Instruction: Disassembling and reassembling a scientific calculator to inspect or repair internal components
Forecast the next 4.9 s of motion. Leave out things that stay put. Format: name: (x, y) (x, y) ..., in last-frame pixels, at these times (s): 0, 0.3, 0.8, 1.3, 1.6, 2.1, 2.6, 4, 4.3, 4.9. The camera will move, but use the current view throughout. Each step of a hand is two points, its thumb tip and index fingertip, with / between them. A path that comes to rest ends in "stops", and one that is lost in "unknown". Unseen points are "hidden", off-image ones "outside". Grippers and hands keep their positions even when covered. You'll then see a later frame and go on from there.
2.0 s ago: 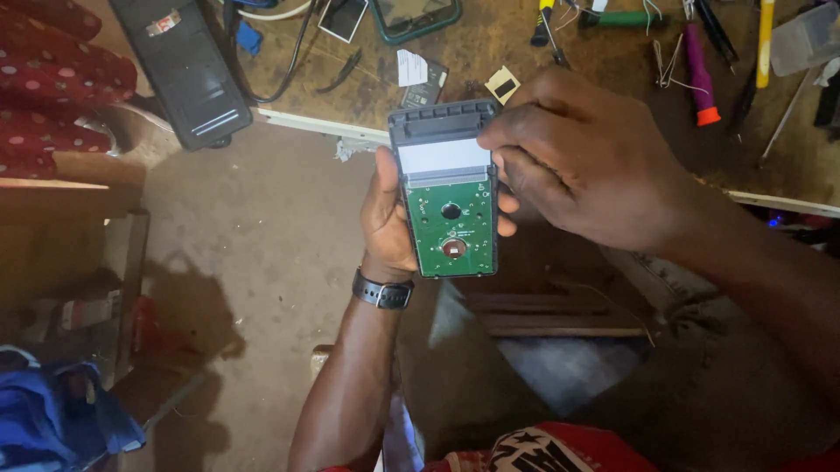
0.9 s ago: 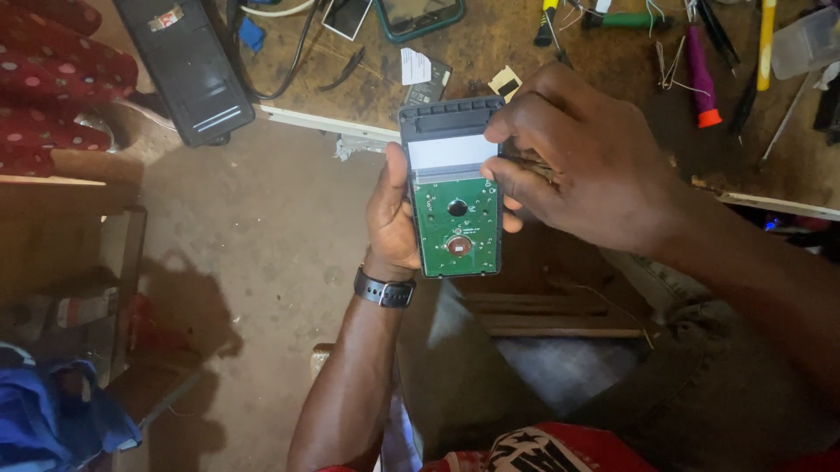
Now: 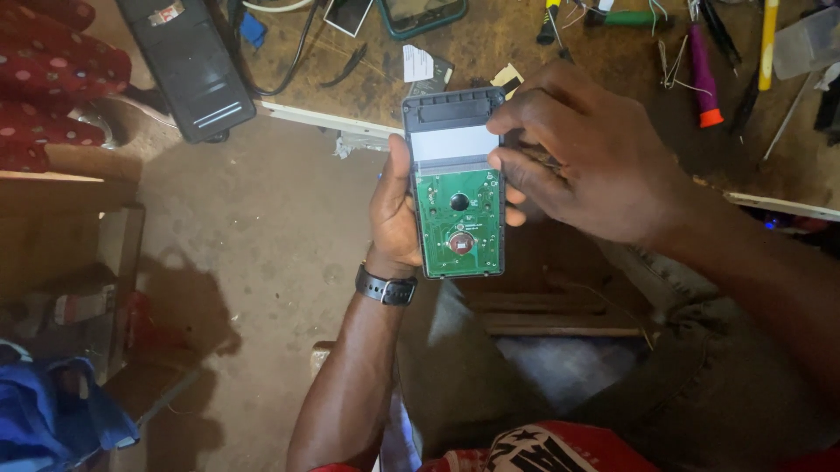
dark gray scientific calculator with exposed green circuit board: (457, 185) (454, 182) (449, 178) (433, 164) (417, 158) (411, 157) (406, 156) (385, 151) (383, 149) (380, 137)
left hand: (390, 142)/(496, 147) (389, 138)/(495, 151) (385, 135)/(484, 126) (359, 140)/(470, 118) (341, 138)/(455, 111) (337, 144)/(455, 109) (334, 141)/(450, 104) (314, 151)/(407, 107) (316, 149)/(401, 106) (317, 146)/(370, 67)
right hand: (503, 157)/(502, 125) (500, 159)/(498, 116) (501, 163)/(489, 114) (496, 166)/(518, 125) (486, 200)/(496, 212) (456, 214)/(442, 208) (437, 209)/(424, 203) (422, 273)/(430, 186) (437, 233)/(426, 187) (453, 208)/(435, 167)

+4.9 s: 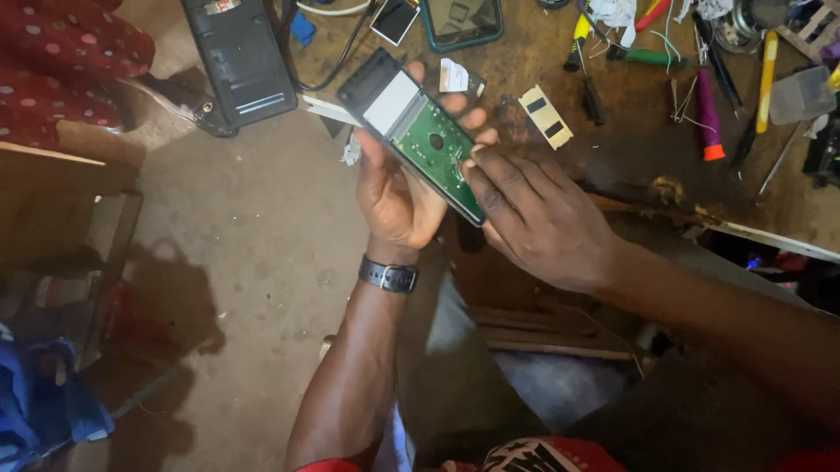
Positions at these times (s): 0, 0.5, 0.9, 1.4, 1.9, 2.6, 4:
dark gray scientific calculator with exposed green circuit board: (420, 136) (436, 156) (433, 137) (433, 150) (433, 144) (466, 159) (478, 218)
left hand: (362, 137)/(418, 71) (364, 115)/(409, 120) (371, 114)/(396, 83) (431, 122)/(415, 110) (373, 121)/(410, 94) (396, 126)/(451, 103) (445, 132)/(523, 156)
right hand: (479, 210)/(469, 168) (505, 215)/(477, 168) (498, 196)/(497, 214) (481, 195)/(472, 209) (485, 196)/(464, 198) (501, 146)/(511, 142) (514, 133)/(495, 132)

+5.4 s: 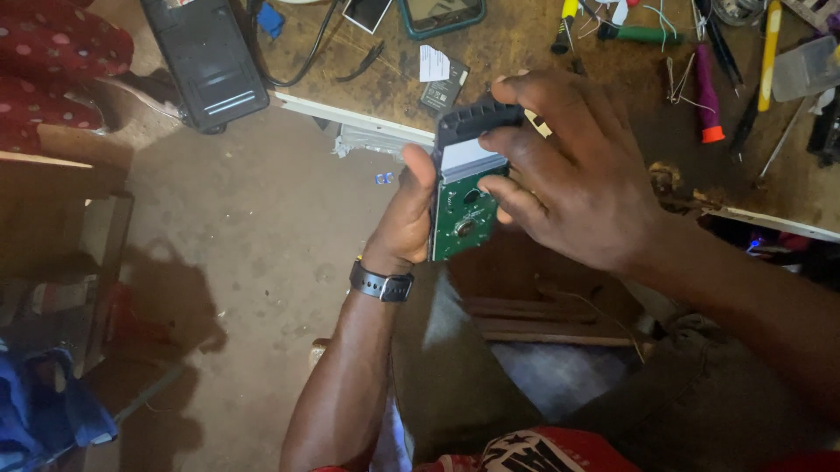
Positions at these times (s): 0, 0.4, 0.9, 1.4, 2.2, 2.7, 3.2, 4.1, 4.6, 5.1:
dark gray scientific calculator with exposed green circuit board: (470, 184) (462, 176) (462, 187) (464, 194) (458, 191) (460, 217) (459, 219) (473, 203) stops
left hand: (410, 154)/(499, 134) (418, 198)/(497, 118) (426, 238)/(487, 134) (429, 245)/(480, 133) (396, 192)/(488, 141) (377, 260)/(500, 169) (381, 261)/(502, 170) (391, 165)/(527, 162) (395, 157)/(533, 161) (396, 170)/(532, 181)
right hand: (477, 172)/(495, 137) (468, 171)/(497, 152) (455, 197)/(491, 187) (488, 194)/(500, 191) (476, 169)/(502, 173) (500, 220)/(496, 213) (492, 218)/(485, 224) (498, 187)/(506, 166) (512, 169)/(507, 156) (518, 178)/(510, 167)

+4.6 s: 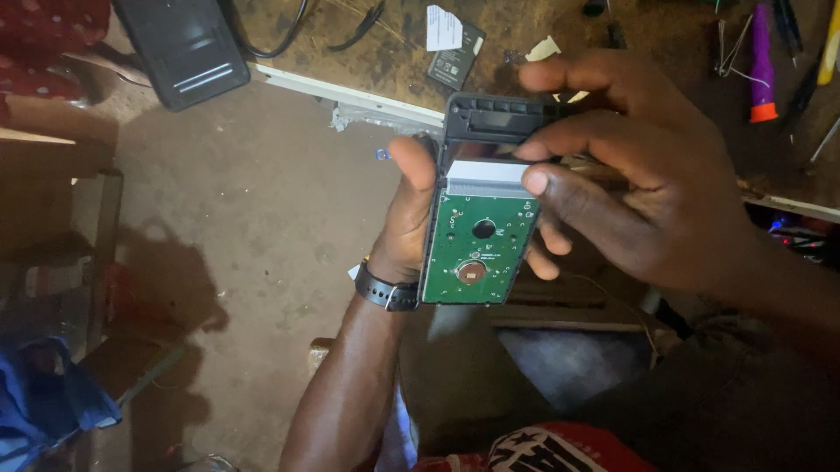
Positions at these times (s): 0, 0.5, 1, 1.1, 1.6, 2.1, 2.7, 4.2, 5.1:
dark gray scientific calculator with exposed green circuit board: (488, 202) (491, 208) (485, 205) (485, 204) (488, 205) (485, 206) (482, 206) (480, 206) (475, 188)
left hand: (395, 151)/(558, 155) (396, 166)/(556, 179) (392, 152)/(556, 150) (389, 155)/(554, 153) (391, 152)/(564, 157) (389, 153)/(552, 147) (395, 154)/(550, 135) (398, 160)/(550, 162) (386, 134)/(521, 106)
right hand: (537, 171)/(531, 154) (545, 183)/(535, 169) (548, 172)/(528, 159) (548, 172)/(525, 159) (541, 171)/(525, 168) (538, 175)/(524, 168) (534, 177)/(530, 170) (509, 190)/(515, 162) (493, 196)/(483, 152)

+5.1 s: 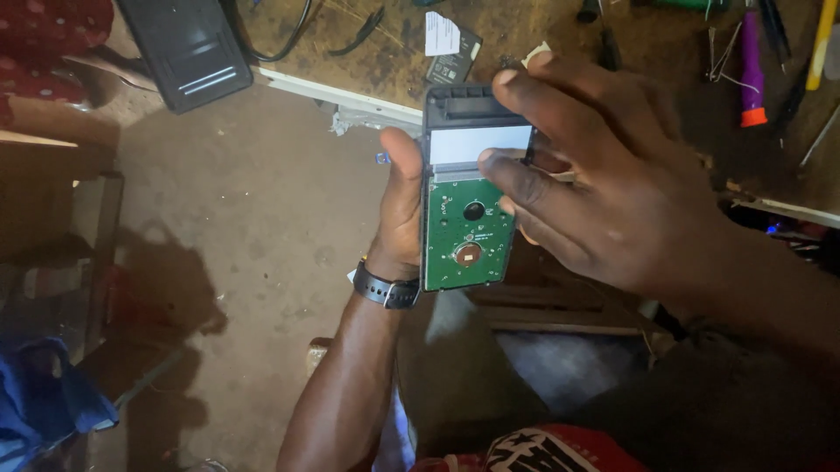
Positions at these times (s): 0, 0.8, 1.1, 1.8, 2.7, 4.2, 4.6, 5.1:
dark gray scientific calculator with exposed green circuit board: (474, 189) (429, 142) (437, 145) (448, 159) (474, 172) (486, 178) stops
thin metal plate with two black pads: (538, 56) (548, 78) (544, 77) (600, 28) (491, 140) (478, 139) (483, 130) (477, 139)
left hand: (387, 136)/(518, 109) (341, 114)/(454, 55) (348, 112)/(473, 67) (358, 118)/(492, 88) (389, 119)/(529, 103) (485, 150)/(520, 148) (473, 140)/(523, 116) (467, 146)/(517, 121)
right hand: (491, 196)/(481, 153) (565, 115)/(554, 42) (551, 119)/(565, 57) (684, 35)/(641, 40) (563, 118)/(523, 107) (526, 125)/(522, 106) (558, 86)/(549, 94) (525, 148)/(526, 136)

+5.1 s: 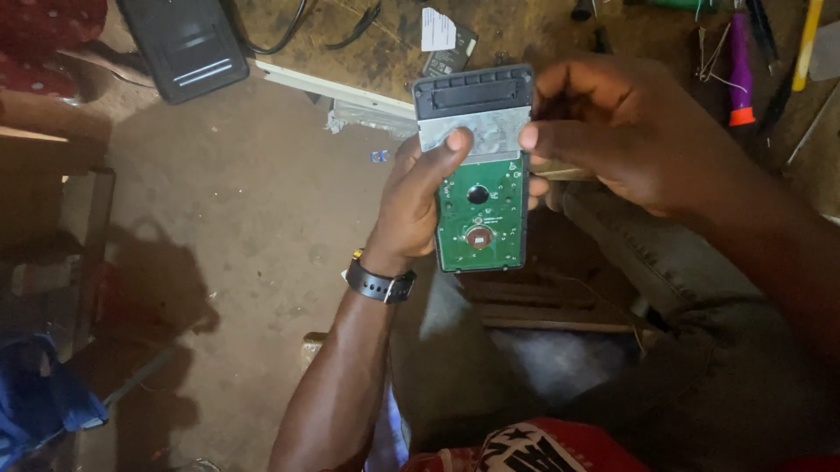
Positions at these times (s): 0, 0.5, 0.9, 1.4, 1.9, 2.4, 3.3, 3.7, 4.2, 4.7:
dark gray scientific calculator with exposed green circuit board: (478, 173) (485, 171) (495, 176) (507, 173) (487, 169) (488, 169) (503, 188) stops
thin metal plate with two black pads: (474, 134) (484, 131) (496, 140) (506, 138) (489, 125) (490, 125) (508, 151) (502, 147) stops
left hand: (464, 140)/(513, 118) (453, 139)/(525, 123) (457, 146)/(524, 126) (468, 132)/(504, 112) (425, 117)/(490, 106) (434, 115)/(483, 93) (454, 130)/(487, 127) (455, 136)/(501, 118) (472, 142)/(506, 111) (475, 141)/(504, 106)
right hand: (522, 144)/(522, 132) (535, 125)/(536, 129) (518, 138)/(530, 128) (527, 132)/(519, 101) (526, 119)/(547, 62) (548, 110)/(537, 60) (494, 161)/(510, 88) (503, 147)/(507, 84) (507, 137)/(503, 83) (508, 141)/(502, 88)

